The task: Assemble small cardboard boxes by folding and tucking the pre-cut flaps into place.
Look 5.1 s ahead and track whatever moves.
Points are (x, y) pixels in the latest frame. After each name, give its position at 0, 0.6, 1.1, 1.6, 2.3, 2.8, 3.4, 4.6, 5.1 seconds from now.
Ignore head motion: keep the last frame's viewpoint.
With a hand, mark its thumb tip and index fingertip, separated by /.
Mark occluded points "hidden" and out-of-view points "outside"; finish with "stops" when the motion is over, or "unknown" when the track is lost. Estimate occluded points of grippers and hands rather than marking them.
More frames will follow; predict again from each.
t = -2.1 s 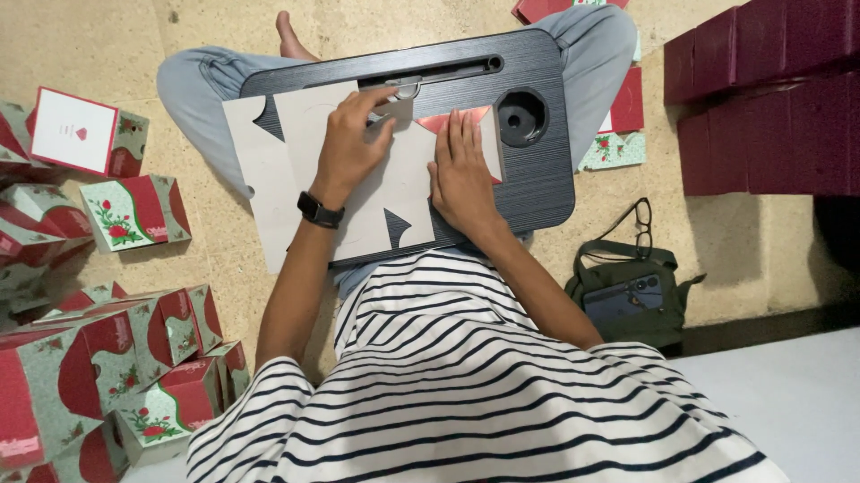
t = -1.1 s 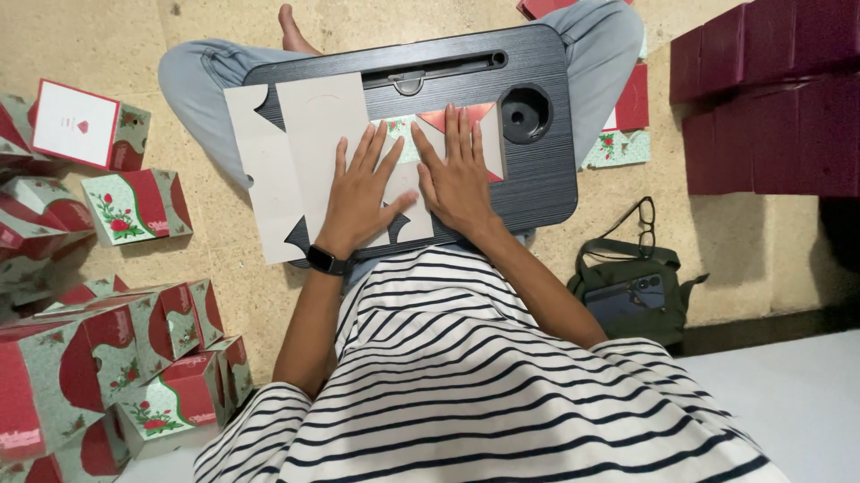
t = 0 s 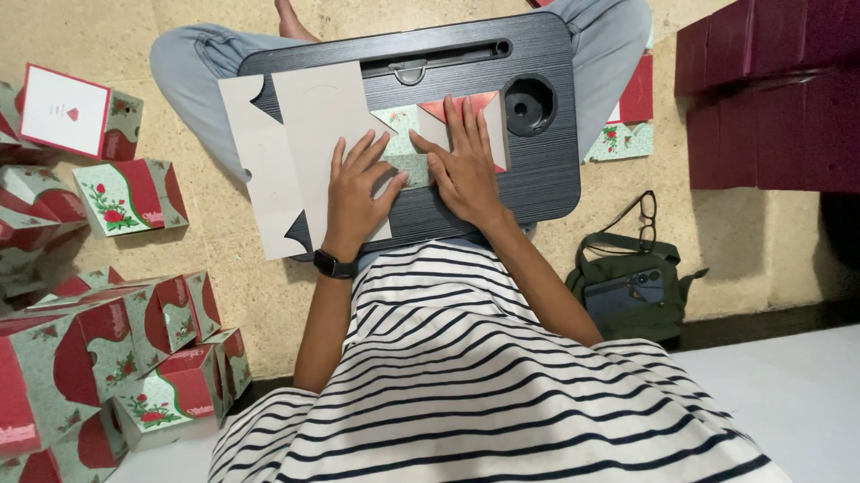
red and green floral cardboard box: (357, 153) (357, 152) (358, 149) (351, 151) (423, 131) (424, 129) stops
left hand: (410, 176)/(399, 170) (411, 175)/(398, 133) (298, 181)/(270, 150) (263, 181)/(219, 164) (432, 238)/(431, 171) (436, 219)/(428, 175) (377, 178)/(374, 149) (408, 173)/(365, 128) (376, 174)/(360, 130)
right hand: (427, 155)/(407, 132) (407, 171)/(405, 126) (404, 181)/(409, 121) (456, 177)/(453, 137) (534, 156)/(544, 129) (468, 191)/(468, 196) (443, 174)/(445, 167) (424, 171)/(439, 156) (446, 171)/(444, 155)

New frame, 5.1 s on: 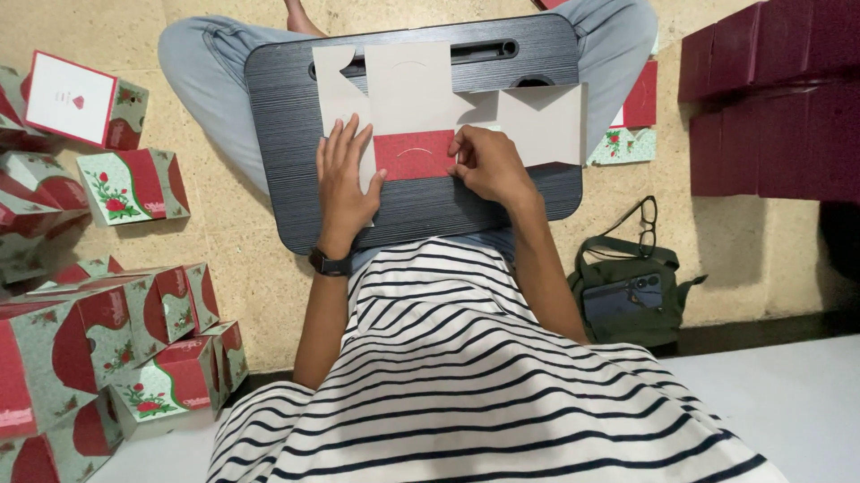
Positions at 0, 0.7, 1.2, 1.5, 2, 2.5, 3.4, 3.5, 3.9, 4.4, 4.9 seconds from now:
red and green floral cardboard box: (439, 126) (441, 127) (444, 132) (443, 132) (442, 134) (445, 135) (470, 132) (475, 131) stops
left hand: (386, 173)/(372, 129) (428, 146)/(382, 75) (397, 115)/(396, 81) (410, 143)/(401, 138) (403, 145)/(408, 107) (416, 150)/(424, 104) (370, 135)/(349, 95) (365, 123)/(342, 83) (379, 108)/(332, 41) (362, 144)/(379, 118) (382, 147)/(388, 117)
right hand: (455, 172)/(454, 157) (419, 175)/(460, 124) (419, 176)/(459, 121) (428, 175)/(466, 110) (425, 179)/(444, 100) (421, 173)/(430, 102) (449, 181)/(491, 105) (452, 177)/(490, 96) (459, 172)/(491, 95) (467, 169)/(471, 127) (467, 170)/(468, 128)

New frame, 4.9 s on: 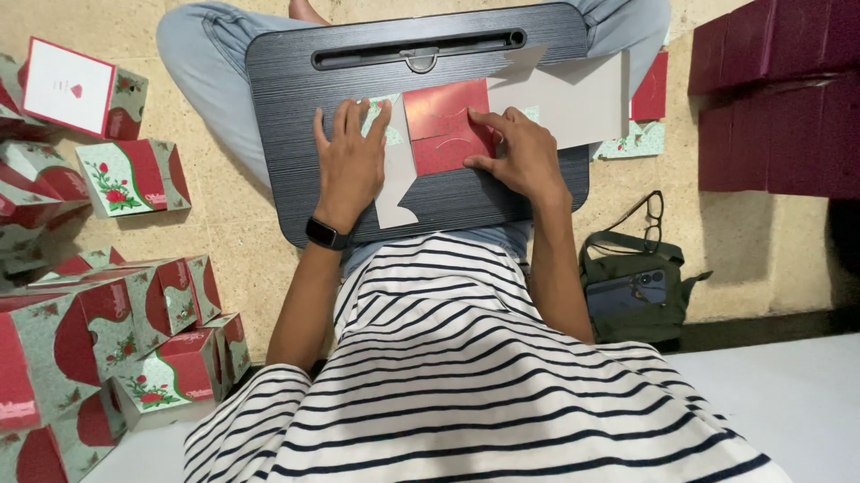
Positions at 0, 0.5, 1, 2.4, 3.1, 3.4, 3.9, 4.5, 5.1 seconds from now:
red and green floral cardboard box: (484, 119) (485, 120) (486, 119) (486, 119) (485, 119) (485, 119) (488, 119) (492, 121) (276, 93)
left hand: (382, 138)/(388, 106) (382, 134)/(392, 90) (408, 249)/(383, 143) (397, 148)/(380, 129) (408, 166)/(382, 148) (394, 168)/(380, 148) (368, 176)/(360, 119) (373, 98)/(373, 100) (248, 172)/(232, 176)
right hand: (469, 161)/(470, 118) (463, 163)/(472, 114) (466, 164)/(467, 117) (426, 173)/(457, 126) (426, 174)/(458, 124) (427, 174)/(458, 124) (430, 176)/(461, 122) (465, 211)/(467, 203) (453, 208)/(453, 205)

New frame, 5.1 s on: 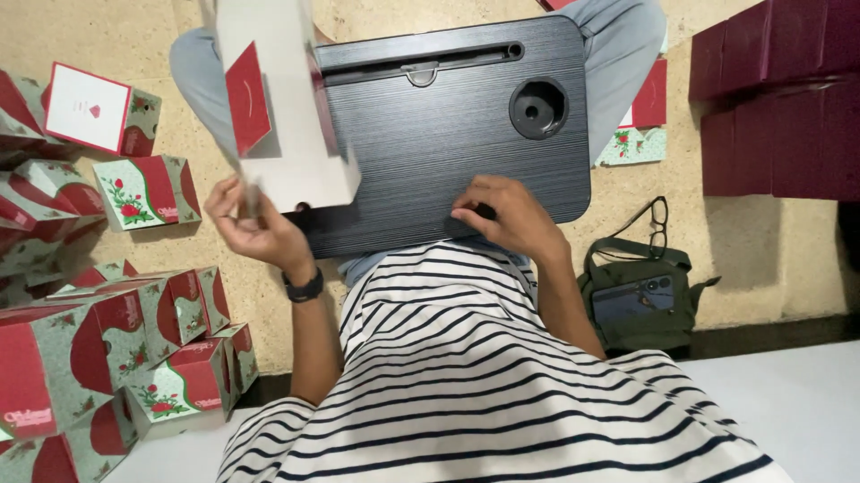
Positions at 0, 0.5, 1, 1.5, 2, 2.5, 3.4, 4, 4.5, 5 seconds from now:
red and green floral cardboard box: (282, 107) (384, 91) (417, 72) (434, 75) (403, 106) (378, 179) (371, 178) (371, 183) (364, 175) (370, 167)
left hand: (255, 182)/(240, 186) (437, 197)/(411, 168) (382, 163)/(365, 126) (403, 118)/(388, 88) (377, 137)/(358, 118) (381, 179)/(350, 161) (395, 188)/(399, 186) (401, 192)/(405, 190) (374, 175)/(384, 156) (387, 201)/(383, 163)
right hand: (453, 215)/(453, 212) (428, 190)/(436, 189) (520, 154)/(518, 151) (532, 162)/(532, 163) (524, 170)/(525, 171) (491, 181)/(502, 170) (462, 176)/(470, 158) (450, 185)/(450, 172) (434, 219)/(460, 144) (449, 205)/(457, 147)

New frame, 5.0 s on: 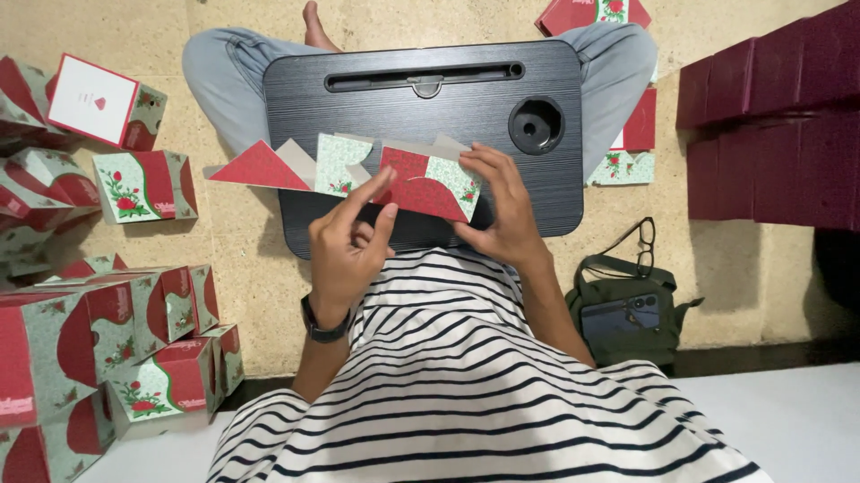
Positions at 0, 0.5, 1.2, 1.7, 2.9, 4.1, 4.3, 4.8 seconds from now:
red and green floral cardboard box: (376, 174) (378, 182) (395, 187) (402, 190) (399, 187) (415, 198) stops
left hand: (391, 208)/(390, 171) (358, 188)/(336, 153) (406, 201)/(382, 166) (391, 190)/(391, 173) (387, 192)/(350, 150) (409, 181)/(409, 177) (413, 182)/(413, 181) (412, 179)/(416, 182)
right hand: (449, 216)/(461, 160) (458, 220)/(462, 169) (459, 234)/(460, 185) (461, 237)/(459, 187) (456, 219)/(473, 145) (465, 197)/(466, 208) stops

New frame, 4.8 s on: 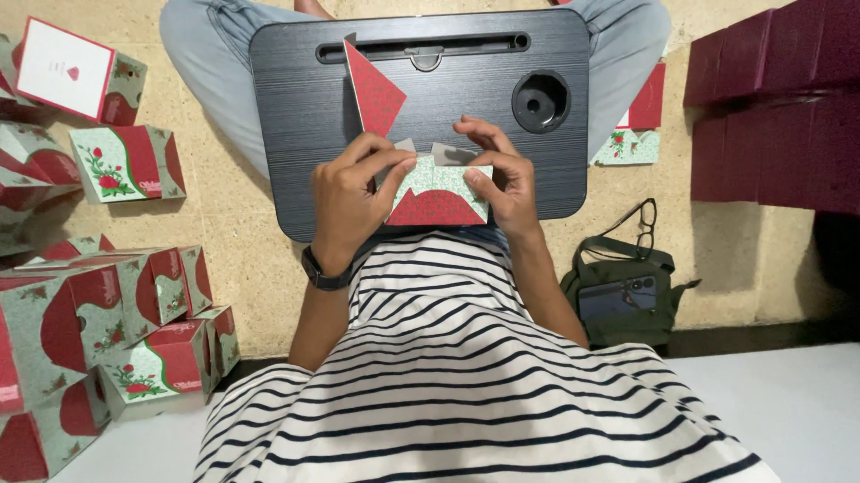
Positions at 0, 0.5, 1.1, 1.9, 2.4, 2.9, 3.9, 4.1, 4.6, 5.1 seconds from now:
red and green floral cardboard box: (419, 174) (426, 170) (427, 172) (426, 148) (437, 166) (472, 151) (462, 169) (461, 169) (459, 176) (456, 180)
left hand: (411, 157)/(415, 159) (445, 242)/(431, 148) (437, 230)/(447, 150) (396, 210)/(397, 163) (385, 223)/(368, 154) (339, 151)/(328, 103) (423, 192)/(426, 188) (422, 190)/(427, 186) (425, 193)/(430, 184) (421, 197)/(425, 188)
right hand: (463, 173)/(463, 183) (456, 170)/(458, 180) (455, 167)/(459, 177) (565, 153)/(566, 141) (499, 195)/(499, 164) (474, 197)/(476, 187) (509, 166)/(526, 158) (516, 165)/(532, 161) (513, 167)/(530, 163) (505, 181)/(525, 174)

